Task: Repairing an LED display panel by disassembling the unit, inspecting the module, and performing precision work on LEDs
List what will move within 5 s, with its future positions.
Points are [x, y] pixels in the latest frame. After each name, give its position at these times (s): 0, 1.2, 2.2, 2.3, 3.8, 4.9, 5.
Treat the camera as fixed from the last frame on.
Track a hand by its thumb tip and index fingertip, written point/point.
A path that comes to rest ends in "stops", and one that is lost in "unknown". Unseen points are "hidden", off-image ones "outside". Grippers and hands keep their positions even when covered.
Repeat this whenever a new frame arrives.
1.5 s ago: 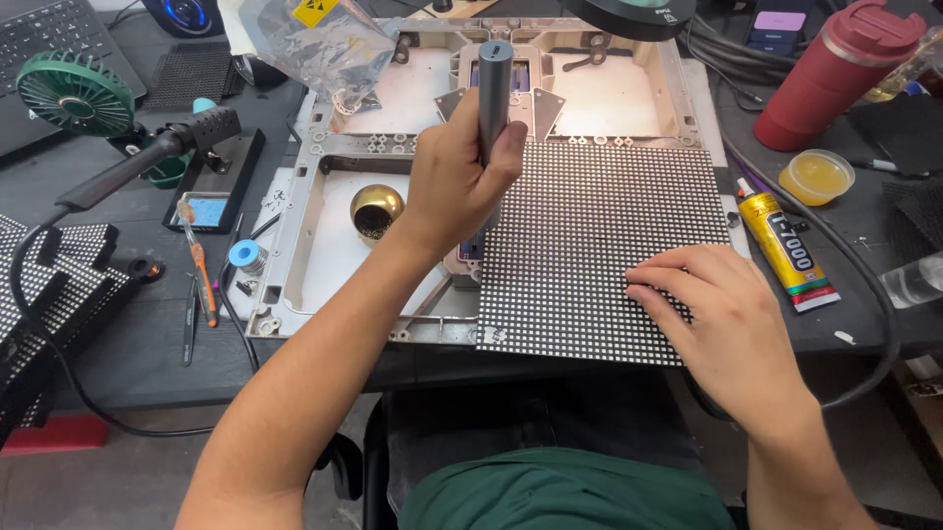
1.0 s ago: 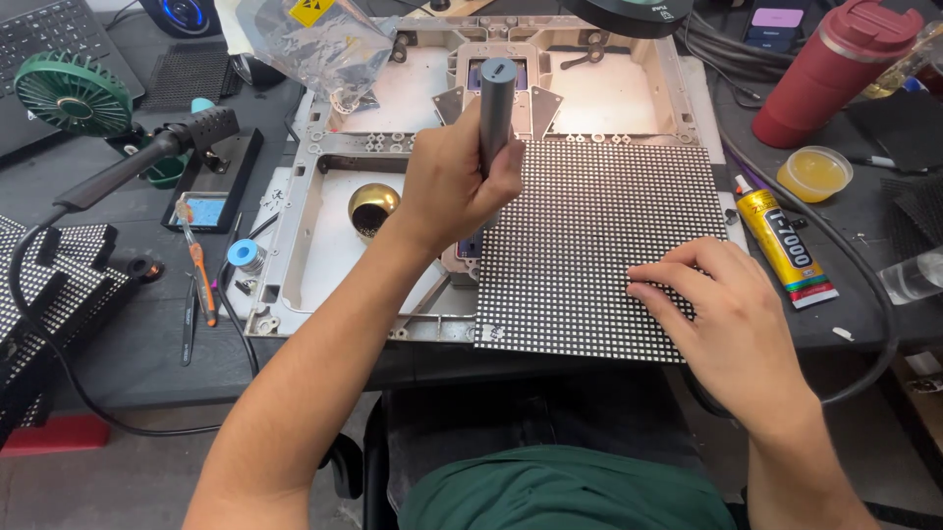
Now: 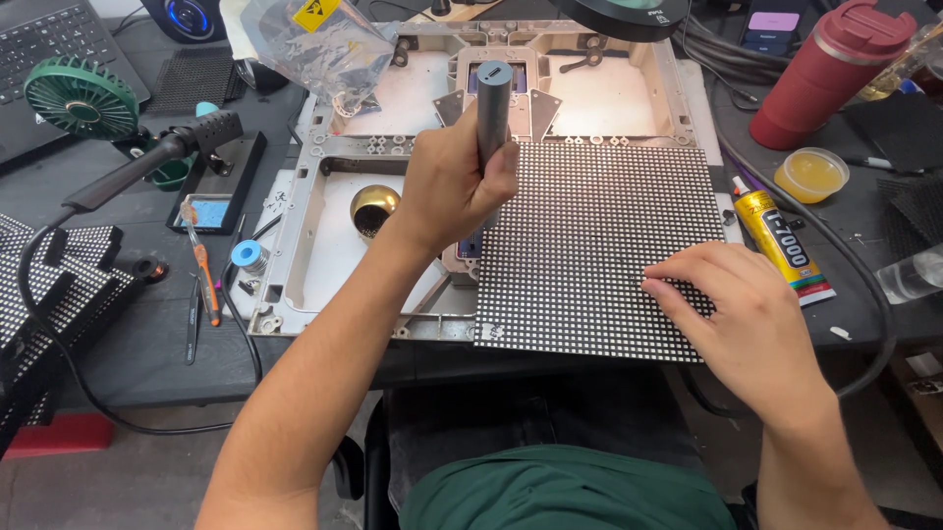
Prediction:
gray electric screwdriver: [491, 150] [468, 130] [541, 140] [526, 130] [342, 240] [327, 246] [327, 246]
left hand: [509, 148]/[499, 153] [485, 119]/[486, 136] [563, 127]/[559, 132] [547, 113]/[556, 118] [356, 213]/[332, 204] [666, 258]/[652, 257] [662, 266]/[652, 261]
right hand: [650, 284]/[654, 278] [650, 288]/[651, 282] [649, 274]/[656, 267] [650, 277]/[652, 267] [689, 269]/[691, 252] [715, 281]/[712, 271] [716, 282]/[713, 269]

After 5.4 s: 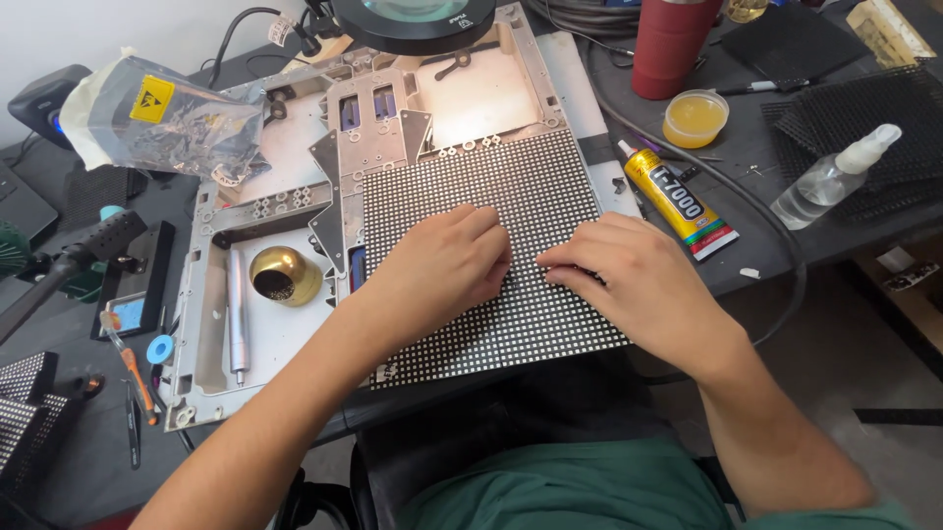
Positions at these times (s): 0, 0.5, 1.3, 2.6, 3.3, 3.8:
left hand: [505, 257]/[493, 257] [517, 275]/[499, 275] [518, 281]/[497, 281] [41, 346]/[36, 348] [122, 304]/[138, 304] [138, 315]/[152, 297]
right hand: [544, 280]/[542, 265] [546, 278]/[544, 266] [542, 279]/[541, 267] [480, 301]/[472, 288] [83, 336]/[78, 323] [119, 267]/[117, 269]

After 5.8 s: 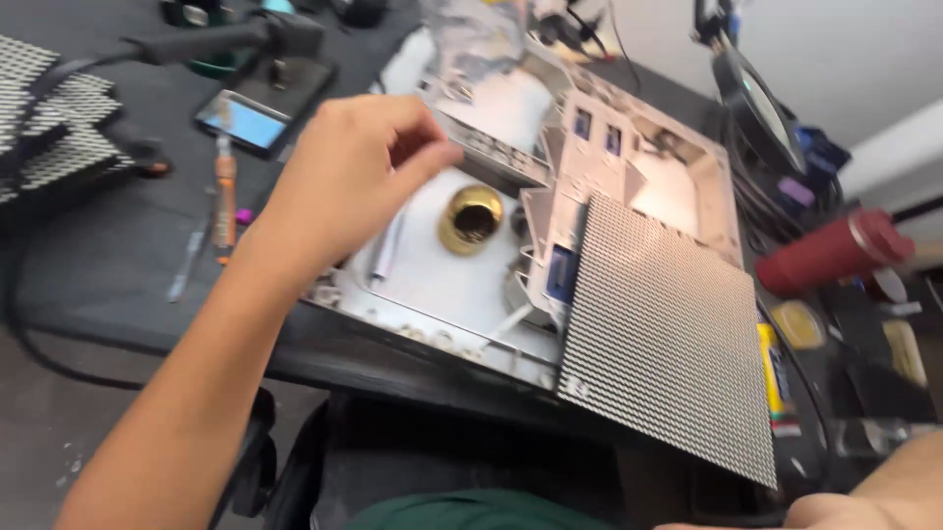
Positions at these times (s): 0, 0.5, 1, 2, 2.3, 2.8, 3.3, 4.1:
black plastic grid mask: [614, 353] [614, 353] [614, 353] [614, 353] [633, 358] [653, 366] [676, 359] [778, 356]
left hand: [451, 156]/[438, 168] [587, 427]/[578, 385] [612, 421]/[592, 394] [634, 396]/[627, 389] [637, 393]/[625, 389] [664, 392]/[646, 380] [663, 391]/[659, 345] [698, 393]/[735, 358]

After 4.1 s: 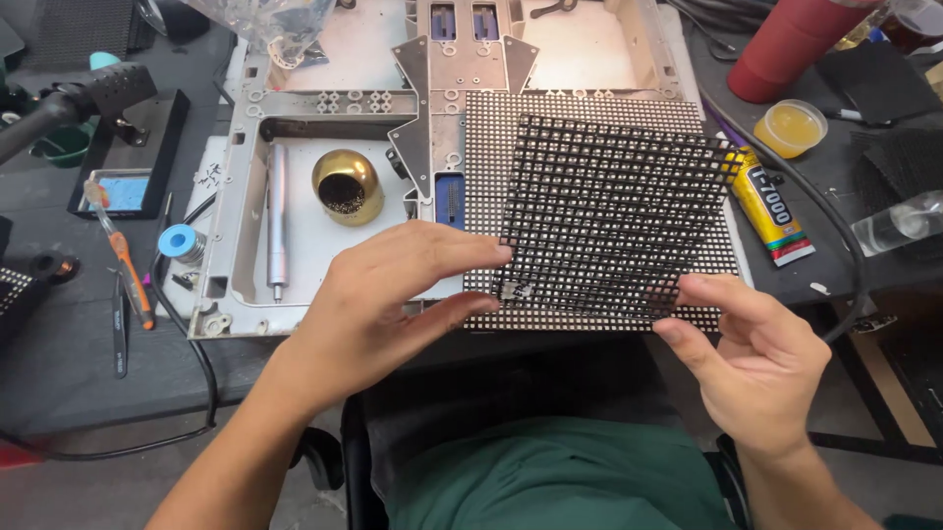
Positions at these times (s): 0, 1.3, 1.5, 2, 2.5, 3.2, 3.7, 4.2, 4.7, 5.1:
square LED module: [592, 206] [592, 206] [592, 206] [592, 206] [592, 214] [626, 175] [672, 81] [638, 67] [626, 66] [635, 59]
black plastic grid mask: [616, 218] [836, 128] [806, 149] [793, 168] stops
round brass cup: [346, 187] [346, 187] [346, 187] [346, 187] [346, 187] [346, 187] [346, 187] [346, 187] [352, 190] [376, 143]
left hand: [494, 306]/[504, 258] [469, 281]/[478, 253] [462, 281]/[472, 249] [468, 329]/[459, 230] [514, 346]/[483, 233] [434, 214]/[467, 148] [359, 188]/[323, 120] [375, 190]/[339, 115] [370, 219]/[340, 146] [401, 175]/[368, 77]
right hand: [666, 327]/[700, 282] [906, 187]/[914, 168] [883, 189]/[887, 171] [773, 256]/[798, 200] [677, 348]/[712, 229] [781, 251]/[802, 190] [894, 104]/[863, 73] [908, 74]/[854, 58] [911, 57]/[860, 44] [939, 16]/outside

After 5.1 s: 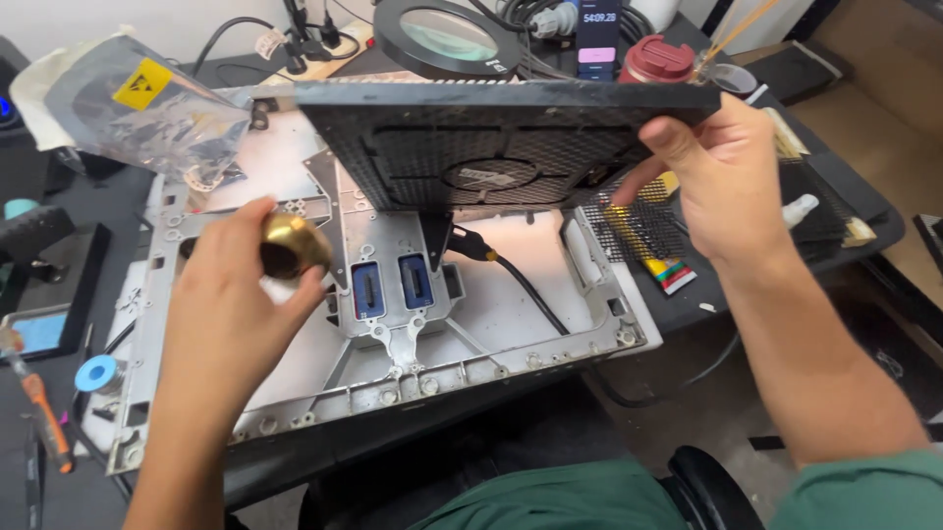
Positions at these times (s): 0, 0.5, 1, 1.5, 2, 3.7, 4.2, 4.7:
square LED module: [494, 155] [571, 112] [489, 236] [472, 303] [513, 289] hidden hidden [537, 273]
round brass cup: [293, 247] [349, 164] stops
black tweezers: [32, 471] [32, 471] [32, 471] [32, 471] [32, 471] [32, 471] [30, 465] [113, 381]
left hand: [310, 276]/[269, 202] [367, 171]/[342, 122] [357, 318]/[353, 261] [342, 323]/[334, 270] [435, 250]/[435, 215] [340, 287]/[318, 246] [8, 511]/outside [78, 418]/[68, 413]
right hand: [652, 125]/[631, 106] [817, 72]/[783, 117] [785, 138]/[714, 199] [677, 247]/[654, 246] [659, 288]/[663, 284] unknown

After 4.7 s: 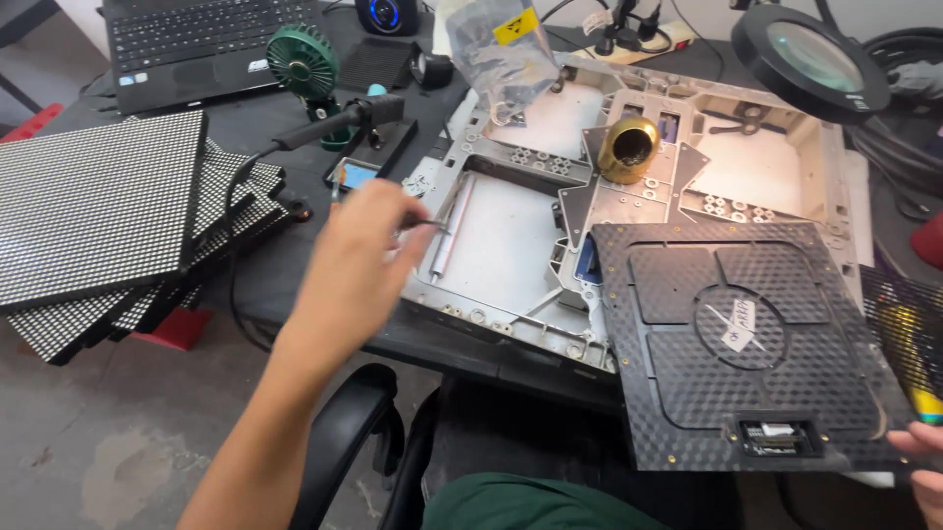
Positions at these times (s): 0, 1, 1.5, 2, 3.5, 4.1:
square LED module: [740, 333] [768, 319] [798, 321] [795, 315] [744, 319] [745, 319]
black tweezers: [420, 224] [579, 204] [785, 422] [789, 433] hidden hidden
left hand: [427, 230]/[424, 224] [580, 203]/[584, 219] [828, 430]/[846, 418] [845, 416]/[854, 434] [736, 497]/[738, 466] [733, 500]/[727, 478]
right hand: [920, 479]/[904, 432] [858, 473]/[884, 413] [807, 455]/[859, 388] [853, 413]/[847, 381] [837, 395]/[782, 387] [831, 395]/[783, 385]

